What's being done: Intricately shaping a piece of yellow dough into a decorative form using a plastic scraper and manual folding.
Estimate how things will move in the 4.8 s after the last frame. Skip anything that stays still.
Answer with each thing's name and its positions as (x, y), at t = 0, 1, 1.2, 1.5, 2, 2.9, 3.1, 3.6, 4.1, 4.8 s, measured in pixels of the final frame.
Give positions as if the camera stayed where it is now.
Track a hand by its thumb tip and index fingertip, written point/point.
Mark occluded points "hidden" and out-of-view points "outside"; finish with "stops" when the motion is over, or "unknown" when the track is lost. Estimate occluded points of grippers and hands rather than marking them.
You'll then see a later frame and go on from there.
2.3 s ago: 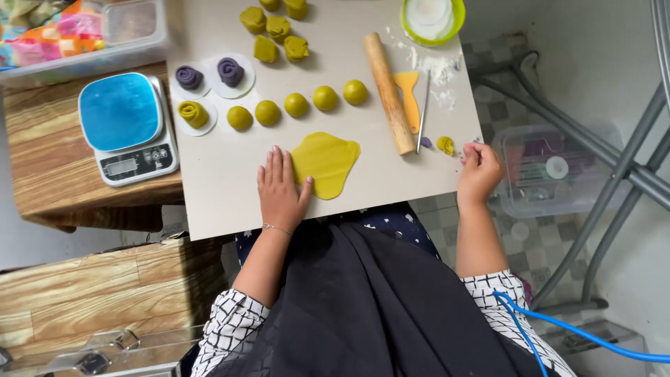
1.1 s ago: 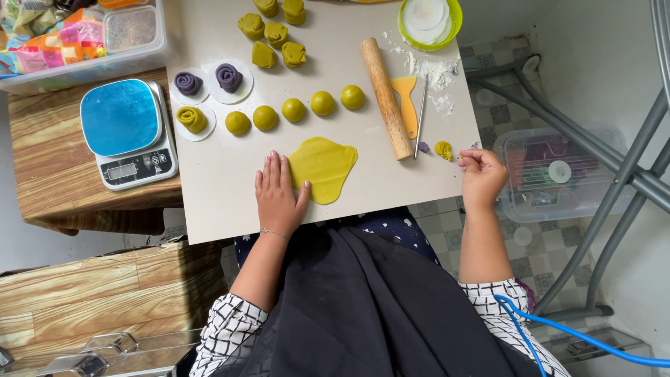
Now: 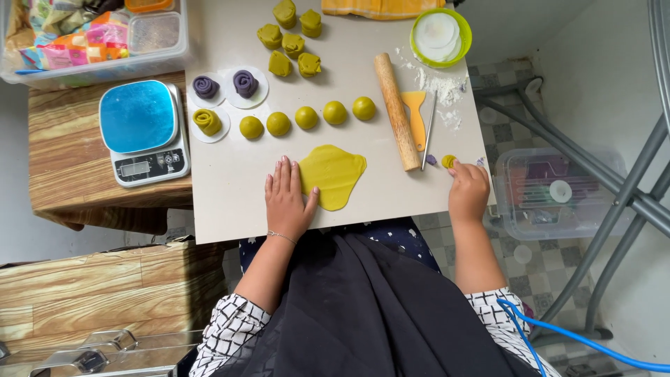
left hand: (317, 190)/(296, 163) (315, 190)/(294, 164) (315, 190)/(294, 164) (316, 190)/(295, 163) (315, 189)/(294, 164) (314, 190)/(294, 165) (314, 189)/(294, 163) (297, 171)/(285, 155) (307, 176)/(296, 158) (308, 176)/(298, 158)
right hand: (450, 168)/(455, 163) (472, 161)/(463, 161) (458, 164)/(456, 162) (457, 169)/(458, 167) (472, 163)/(468, 161) (329, 154)/(325, 155) (336, 152)/(323, 153) (332, 159)/(323, 143) (338, 157)/(328, 162) (332, 160)/(323, 157)

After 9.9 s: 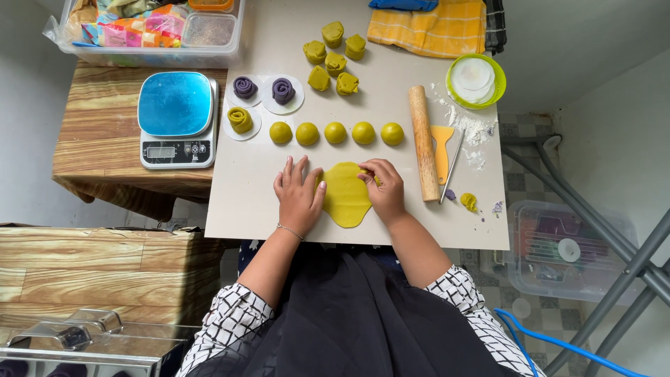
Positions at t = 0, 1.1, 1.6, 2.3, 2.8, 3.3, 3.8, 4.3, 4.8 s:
tiny yellow dough ball: (363, 173) hidden (366, 172) (349, 186) (353, 186) (351, 189) stops
right hand: (359, 171)/(360, 167) (355, 175)/(353, 176) (367, 172)/(365, 165) (351, 188)/(348, 184) (366, 175)/(360, 173) (353, 193)/(350, 186) (361, 180)/(353, 174) (447, 160)/(456, 156) (440, 164)/(453, 159)

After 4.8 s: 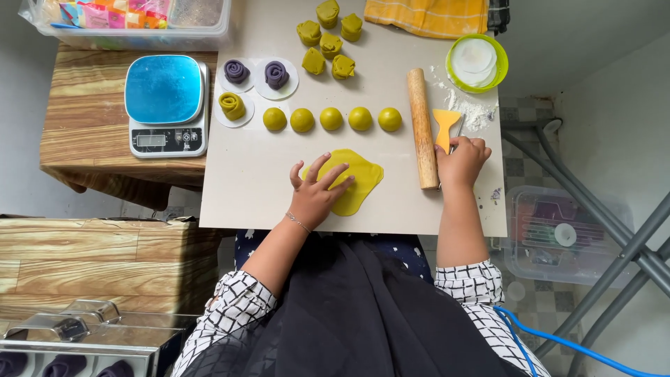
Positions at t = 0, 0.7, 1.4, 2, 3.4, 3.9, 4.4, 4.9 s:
orange plastic scraper: (445, 130) (423, 150) (367, 170) (363, 169) (410, 176) (392, 156) (350, 149) (345, 152)
left hand: (341, 184)/(352, 181) (342, 205)/(341, 184) (347, 210)/(348, 185) (348, 210)/(348, 185) (350, 212)/(347, 185) (341, 211)/(339, 190) (345, 210)/(345, 183) (346, 210)/(345, 184)
right hand: (438, 150)/(452, 144) (423, 148)/(435, 148) (368, 168)/(371, 169) (363, 169)/(366, 170) (409, 171)/(418, 177) (399, 150)/(412, 131) (358, 150)/(363, 135) (349, 154)/(354, 144)

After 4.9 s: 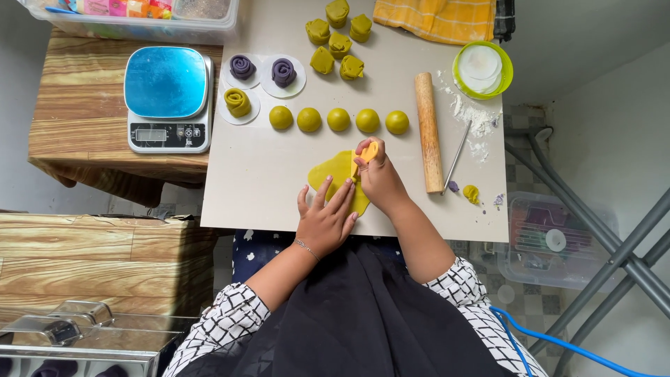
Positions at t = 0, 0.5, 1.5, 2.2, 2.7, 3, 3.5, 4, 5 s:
orange plastic scraper: (363, 156) (362, 145) (376, 200) (367, 195) (365, 211) (363, 236) (354, 162) (348, 167) (310, 177)
left hand: (355, 213)/(354, 187) (356, 214)/(354, 187) (346, 210)/(344, 191) (337, 210)/(341, 187) (335, 211)/(340, 186) (336, 211)/(340, 193) (339, 215)/(342, 196) (339, 215)/(342, 196) (342, 215)/(340, 204)
right hand: (359, 157)/(364, 147) (356, 142)/(362, 132) (377, 198)/(377, 189) (367, 192)/(369, 186) (360, 209)/(361, 206) (361, 233)/(362, 230) (356, 160)/(356, 166) (345, 163)/(350, 171) (304, 179)/(315, 180)

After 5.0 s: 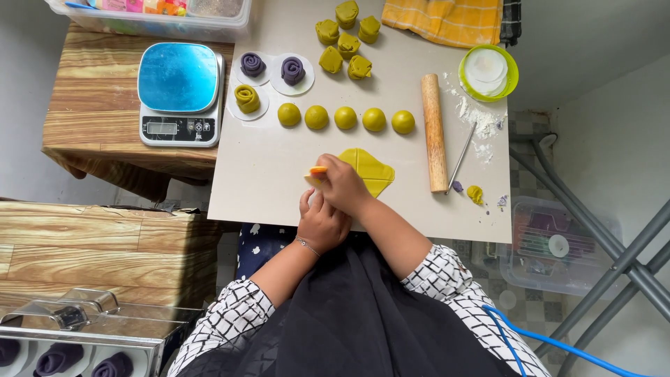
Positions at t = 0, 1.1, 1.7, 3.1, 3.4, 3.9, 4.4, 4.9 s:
orange plastic scraper: (316, 173) (420, 175) (424, 164) (422, 170) stops
left hand: (346, 211)/(345, 200) (348, 206)/(336, 178) (334, 193)/(320, 173) (335, 150)/(341, 147) (339, 152)/(346, 145) (333, 146)/(339, 140) (348, 158)/(364, 146) (361, 159)/(361, 161)
right hand: (310, 174)/(321, 176) (409, 190)/(417, 179) (408, 181)/(406, 174) (373, 164)/(377, 161) (373, 163)/(378, 163) (375, 162)/(375, 161) (370, 164)/(370, 163) (377, 167)/(376, 160)

